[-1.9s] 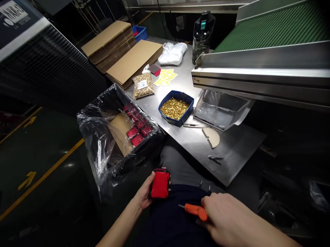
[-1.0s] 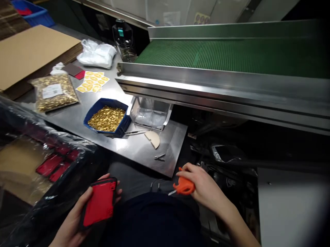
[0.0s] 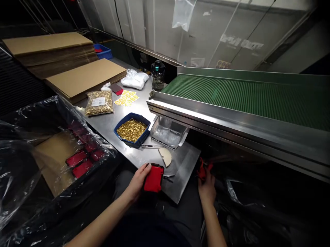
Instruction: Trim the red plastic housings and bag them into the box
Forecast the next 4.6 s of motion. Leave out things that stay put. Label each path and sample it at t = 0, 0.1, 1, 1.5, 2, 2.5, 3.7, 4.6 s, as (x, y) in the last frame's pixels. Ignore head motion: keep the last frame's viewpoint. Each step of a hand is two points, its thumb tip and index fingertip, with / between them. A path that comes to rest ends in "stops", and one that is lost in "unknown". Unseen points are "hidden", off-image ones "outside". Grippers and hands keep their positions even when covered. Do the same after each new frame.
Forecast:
red plastic housing with black rim: (154, 178) (156, 177) (151, 165) (148, 168) (148, 168) (148, 168) (148, 169) (131, 192)
orange-handled trimming tool: (203, 172) (204, 169) (199, 170) (196, 172) stops
small clear plastic bag: hidden hidden hidden (163, 140) (165, 140) (156, 145) (122, 186) (126, 186)
left hand: (152, 165)/(156, 168) (153, 164)/(157, 166) (141, 157)/(143, 151) (155, 149)/(158, 143) (163, 132)/(163, 134) (150, 145)/(147, 146) (118, 189)/(114, 196) (124, 181)/(123, 188)

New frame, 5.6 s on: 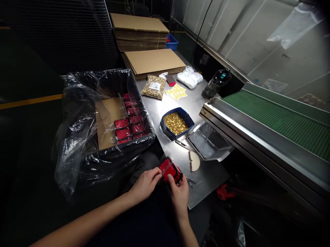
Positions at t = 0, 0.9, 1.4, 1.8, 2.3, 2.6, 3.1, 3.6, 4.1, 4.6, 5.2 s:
red plastic housing with black rim: (170, 171) (159, 185) (161, 193) (154, 200) (176, 178) (170, 175) (111, 95) (114, 112) (118, 114) stops
small clear plastic bag: (168, 169) (157, 187) (163, 193) (160, 192) (175, 177) (169, 175) (112, 96) (114, 113) (119, 115) stops
left hand: (161, 173)/(161, 178) (162, 183)/(165, 182) (164, 205)/(170, 186) (164, 183)/(167, 184) (162, 173)/(162, 166) (160, 174)/(160, 163) (105, 94)/(106, 96) (114, 109)/(113, 109) (120, 119)/(119, 113) (125, 118)/(125, 111) (125, 119)/(124, 112)
right hand: (170, 175)/(171, 172) (159, 202)/(157, 181) (172, 196)/(169, 199) unknown

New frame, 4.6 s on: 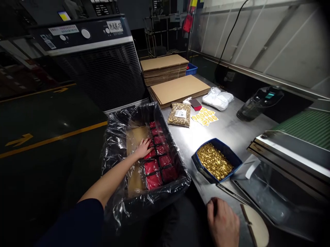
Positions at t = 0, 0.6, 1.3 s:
left hand: (153, 148)/(152, 140) (153, 149)/(152, 141) (156, 158)/(157, 147)

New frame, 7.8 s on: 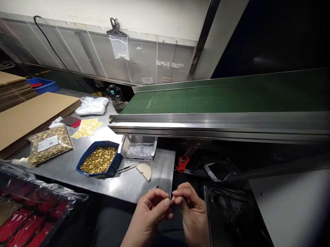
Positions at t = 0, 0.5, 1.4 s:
left hand: (171, 200)/(168, 201) (161, 206)/(166, 200) (161, 215)/(167, 209)
right hand: (176, 198)/(173, 198) (167, 198)/(165, 198) (165, 210)/(163, 213)

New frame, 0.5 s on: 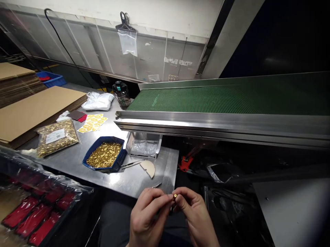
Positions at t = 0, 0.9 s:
left hand: (167, 203)/(173, 198) (167, 212)/(174, 207)
right hand: (174, 196)/(171, 196) (171, 207)/(169, 210)

